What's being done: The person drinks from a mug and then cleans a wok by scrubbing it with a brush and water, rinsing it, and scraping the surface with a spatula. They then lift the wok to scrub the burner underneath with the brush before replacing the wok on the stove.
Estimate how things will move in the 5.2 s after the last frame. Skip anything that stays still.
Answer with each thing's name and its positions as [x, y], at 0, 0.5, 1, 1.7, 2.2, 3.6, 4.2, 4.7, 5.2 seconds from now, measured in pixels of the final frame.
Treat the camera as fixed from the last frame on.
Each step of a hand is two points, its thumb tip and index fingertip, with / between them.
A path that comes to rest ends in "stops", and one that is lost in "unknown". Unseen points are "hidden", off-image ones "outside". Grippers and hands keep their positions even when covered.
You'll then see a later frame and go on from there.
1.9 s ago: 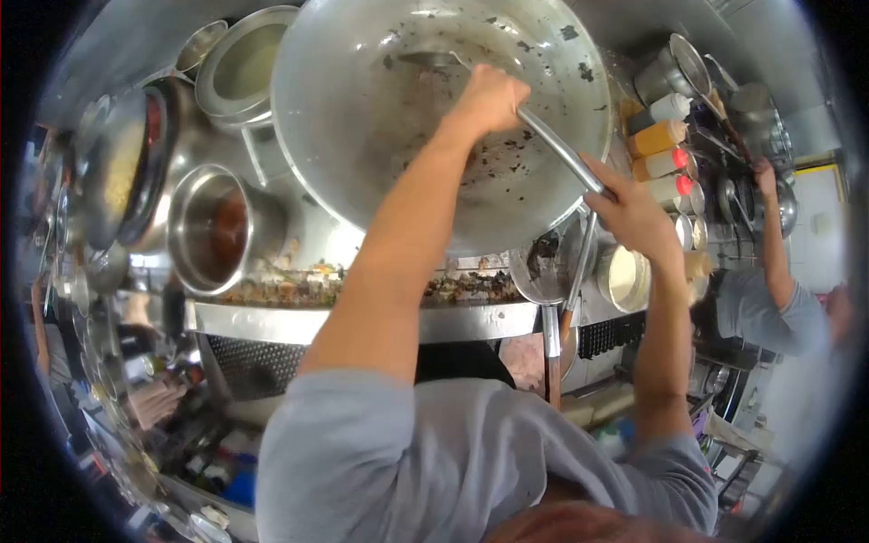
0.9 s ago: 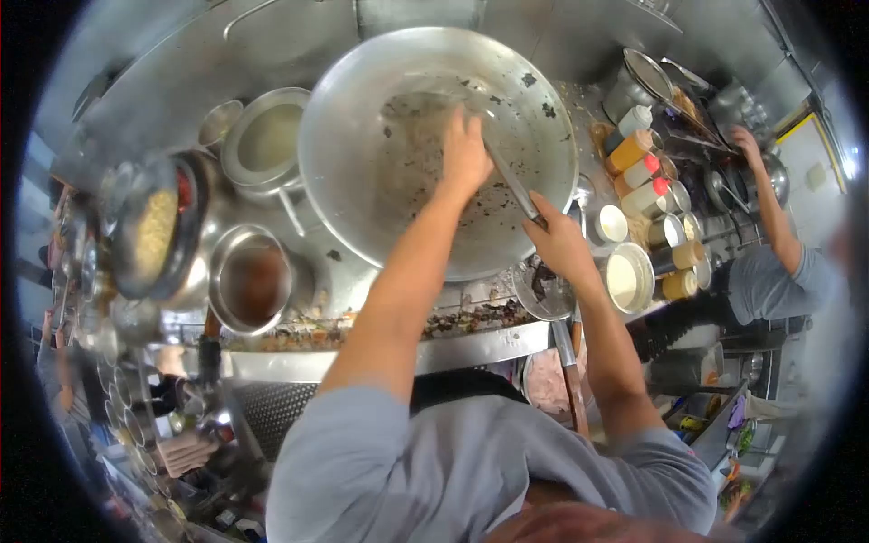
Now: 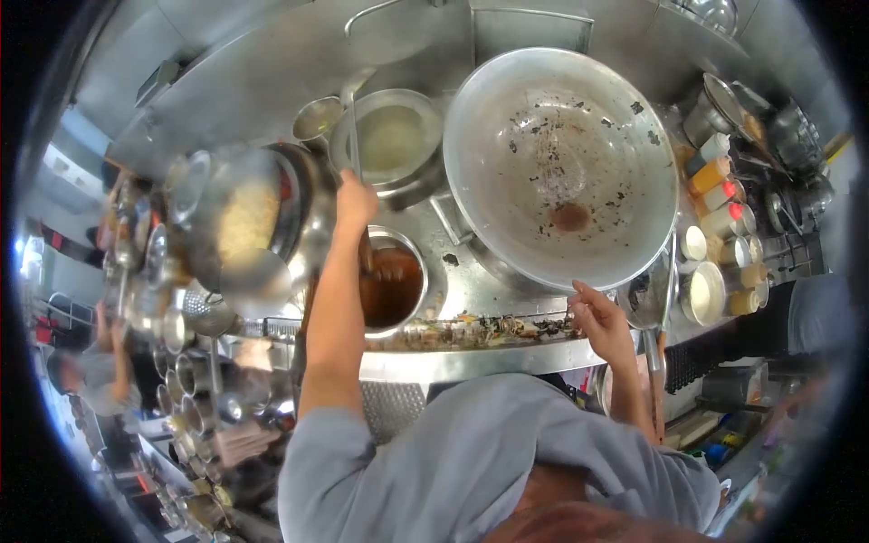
long steel ladle with wooden grip: [354, 156] [371, 164] [420, 156] [408, 152] [380, 165] [553, 226] [612, 250] [599, 209] [466, 121]
left hand: [367, 179]/[353, 176] [371, 158]/[363, 162] [424, 166]/[421, 183] [439, 193]/[427, 197] [366, 158]/[362, 160] [576, 247]/[573, 246] [571, 161]/[575, 157] [555, 158]/[563, 166] [550, 220]/[541, 225]
right hand: [577, 308]/[575, 285] [581, 279]/[575, 269] [517, 145]/[510, 148] [520, 262]/[516, 242] unknown

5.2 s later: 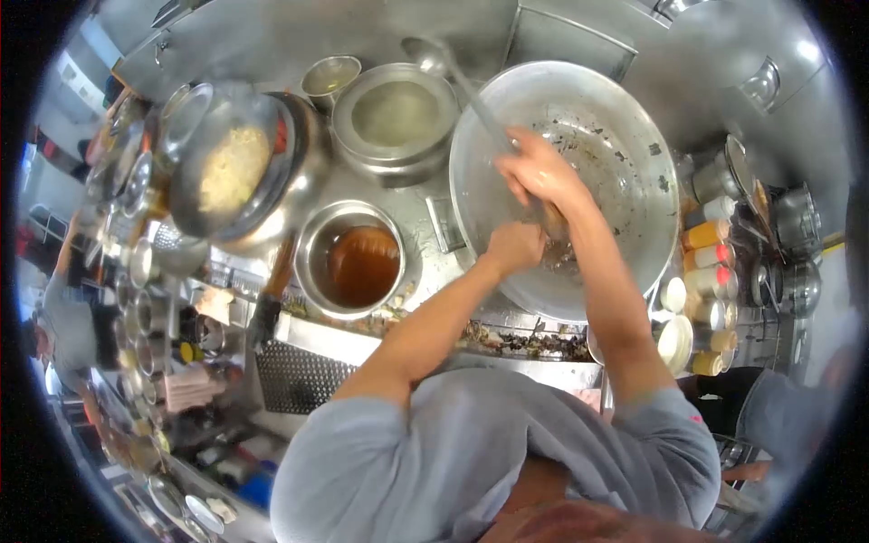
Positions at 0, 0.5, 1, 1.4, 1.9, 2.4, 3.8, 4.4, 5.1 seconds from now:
long steel ladle with wooden grip: [486, 119] [436, 132] [611, 151] [630, 260] [618, 297] [421, 289] [370, 285] stops
bamboo wok brush with black handle: [273, 296] [273, 296] [273, 296] [273, 296] [273, 296] [273, 296] [282, 321] [497, 388] [502, 398]
left hand: [544, 241]/[532, 243] [489, 237]/[494, 211] [497, 151]/[507, 125] [528, 206]/[527, 186] [540, 217]/[536, 211] [324, 332]/[319, 334] [287, 328]/[303, 331] [370, 391]/[377, 392] [476, 397]/[479, 397]
right hand: [504, 162]/[499, 143] [446, 125]/[450, 133] [650, 174]/[628, 173] [656, 294]/[636, 282] [607, 358]/[620, 329] [439, 363]/[445, 321] [304, 360]/[312, 334] [514, 427]/[521, 404] [510, 439]/[526, 409]

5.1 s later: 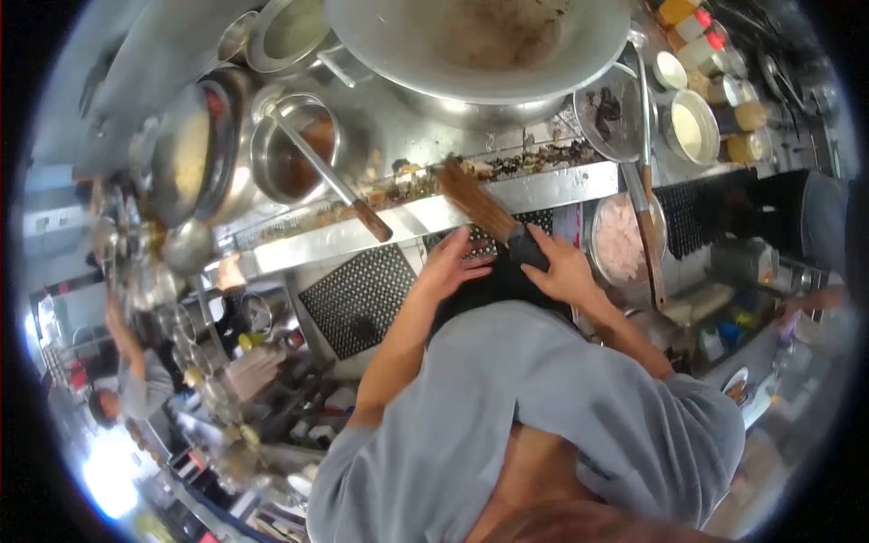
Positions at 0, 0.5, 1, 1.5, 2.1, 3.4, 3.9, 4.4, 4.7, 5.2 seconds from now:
large steel wok: [479, 34] [479, 34] [479, 34] [479, 34] [479, 34] outside outside outside outside outside
bamboo wok brush with black handle: [492, 217] [490, 201] [501, 197] [512, 194] [514, 184] outside [475, 1] outside outside outside
left hand: [465, 228]/[478, 232] [498, 216]/[509, 193] [451, 156]/[440, 141] [439, 137]/[427, 135] [461, 144]/[456, 136] [378, 65]/[365, 77] [378, 60]/[367, 77] [379, 60]/[370, 77] [458, 118]/[441, 124] [426, 122]/[435, 84]
right hand: [527, 270]/[534, 227] [521, 271]/[537, 205] [547, 255]/[547, 203] [558, 252]/[558, 199] [553, 248]/[560, 191] [506, 14]/[506, 2] [518, 20]/[511, 11] outside [509, 1]/outside outside

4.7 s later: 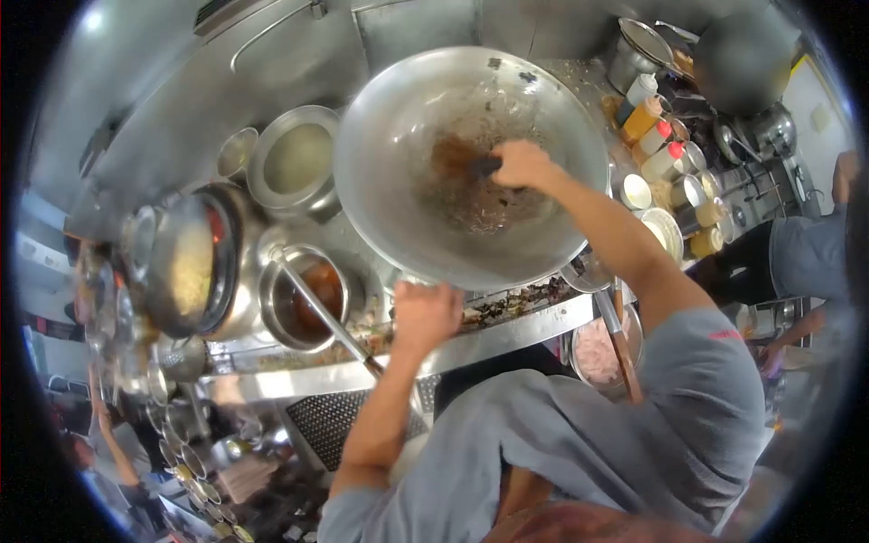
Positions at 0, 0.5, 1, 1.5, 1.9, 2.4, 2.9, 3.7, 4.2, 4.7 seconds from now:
large steel wok: [471, 168] [477, 163] [482, 163] [482, 165] [484, 163] [482, 163] [481, 164] [540, 121] [496, 22] outside
bamboo wok brush with black handle: [468, 163] [447, 109] [435, 204] [525, 138] [481, 126] [428, 137] [510, 241] [665, 230] [631, 261] [597, 231]
left hand: [458, 293]/[444, 298] [430, 294]/[437, 260] [445, 279]/[450, 260] [551, 312]/[528, 306] [544, 302]/[519, 305] [546, 302]/[522, 305] [549, 302]/[527, 300] [536, 204]/[494, 197] outside outside
right hand: [498, 164]/[500, 148] [472, 143]/[472, 115] [460, 225]/[461, 204] [552, 162]/[554, 158] [496, 146]/[500, 138] [442, 162]/[448, 156] [542, 257]/[529, 235] [682, 285]/[675, 269] [645, 291]/[640, 274] [623, 260]/[614, 249]

